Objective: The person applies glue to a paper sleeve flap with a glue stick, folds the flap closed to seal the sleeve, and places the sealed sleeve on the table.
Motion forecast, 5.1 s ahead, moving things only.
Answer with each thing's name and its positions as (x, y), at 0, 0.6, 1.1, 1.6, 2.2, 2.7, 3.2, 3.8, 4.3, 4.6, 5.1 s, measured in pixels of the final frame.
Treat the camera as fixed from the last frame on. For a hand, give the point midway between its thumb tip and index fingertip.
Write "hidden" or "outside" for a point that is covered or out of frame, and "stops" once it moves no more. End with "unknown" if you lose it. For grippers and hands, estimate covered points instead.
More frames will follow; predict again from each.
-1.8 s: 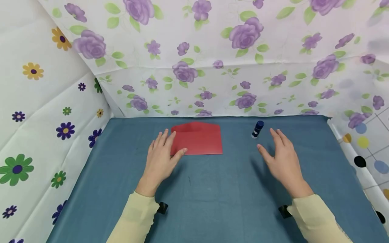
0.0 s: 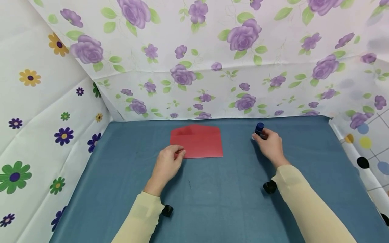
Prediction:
glue stick: (258, 132) (253, 135) (241, 142) (229, 150) (225, 152) (226, 151) (225, 150) (225, 149) (235, 155) (237, 153) (242, 144)
dark blue glue stick cap: (260, 126) (257, 126) (241, 131) (223, 142) (218, 145) (217, 142) (218, 141) (216, 141) (193, 131) (190, 130) (195, 133)
left hand: (183, 150) (186, 148) (198, 137) (215, 137) (217, 143) (215, 140) (218, 139) (216, 138) (196, 128) (190, 125) (195, 132)
right hand: (251, 131) (245, 134) (235, 140) (224, 151) (220, 155) (222, 152) (220, 153) (221, 151) (229, 155) (234, 154) (236, 146)

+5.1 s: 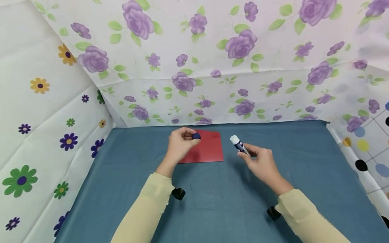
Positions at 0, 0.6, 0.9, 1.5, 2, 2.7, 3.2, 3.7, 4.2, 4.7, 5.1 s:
glue stick: (241, 147) (252, 139) (254, 137) (259, 137) (260, 138) (255, 139) (240, 139) (231, 142) (226, 143) (224, 144) (221, 144)
dark blue glue stick cap: (196, 136) (207, 130) (219, 134) (230, 139) (234, 141) stops
left hand: (196, 136) (207, 129) (218, 134) (229, 139) (232, 141) (229, 137) (215, 127) (206, 133) (215, 138) (220, 140) (217, 137)
right hand: (236, 149) (246, 141) (248, 140) (254, 139) (254, 140) (249, 141) (235, 142) (226, 145) (222, 146) (219, 148) (217, 149)

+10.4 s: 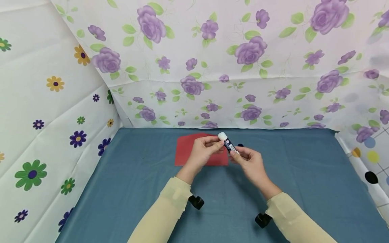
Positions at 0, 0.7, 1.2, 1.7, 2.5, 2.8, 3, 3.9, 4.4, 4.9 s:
red paper envelope: (199, 149) (199, 149) (199, 149) (199, 149) (201, 150) (206, 153) (209, 158) (232, 180) stops
glue stick: (229, 144) (242, 139) (248, 138) (249, 138) (252, 139) (253, 140) (254, 140) (255, 148) (257, 146) (251, 147)
left hand: (219, 140) (183, 146) (181, 150) (183, 155) (180, 138) (182, 142) (183, 146) (204, 163) stops
right hand: (229, 149) (241, 144) (247, 143) (248, 143) (252, 144) (252, 144) (254, 145) (257, 144) (256, 141) (248, 143)

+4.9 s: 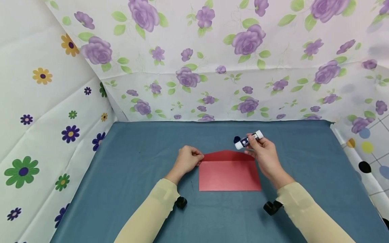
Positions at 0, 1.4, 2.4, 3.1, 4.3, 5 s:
glue stick: (249, 140) (220, 154) (207, 156) (202, 157) (207, 157) (211, 156)
left hand: (201, 155) (201, 165) (203, 181) stops
right hand: (245, 136) (215, 152) (201, 154) (196, 158) (202, 159) (205, 159)

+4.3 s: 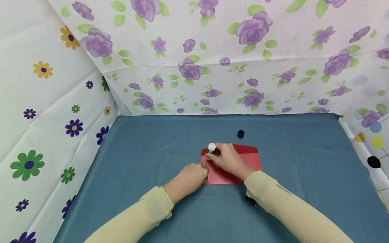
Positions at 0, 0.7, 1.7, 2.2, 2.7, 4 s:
glue stick: (210, 152) (214, 151) (220, 151) (222, 151) (225, 150) (233, 150)
left hand: (204, 179) (205, 178) (205, 176) (204, 172) (206, 165) (204, 165)
right hand: (205, 154) (208, 153) (214, 153) (216, 153) (218, 153) (227, 152)

